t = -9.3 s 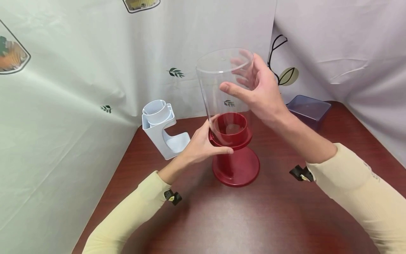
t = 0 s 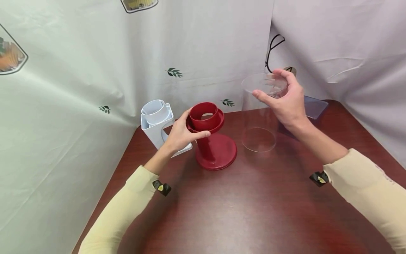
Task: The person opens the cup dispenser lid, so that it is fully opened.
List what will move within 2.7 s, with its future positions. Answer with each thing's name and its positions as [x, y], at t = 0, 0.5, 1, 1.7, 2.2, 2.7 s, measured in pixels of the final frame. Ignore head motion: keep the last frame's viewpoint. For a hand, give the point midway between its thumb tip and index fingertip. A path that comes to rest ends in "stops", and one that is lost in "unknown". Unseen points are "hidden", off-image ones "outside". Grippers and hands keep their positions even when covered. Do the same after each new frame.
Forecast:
red cup dispenser base: [211, 137] [210, 133] [211, 130] [211, 126] [211, 123] [211, 120]
clear cylindrical dispenser lid: [261, 113] [258, 117] [258, 115] [256, 114] [256, 113] [253, 112]
left hand: [200, 120] [200, 117] [201, 114] [202, 110] [203, 107] [204, 105]
right hand: [263, 80] [259, 86] [259, 87] [257, 89] [255, 88] [253, 88]

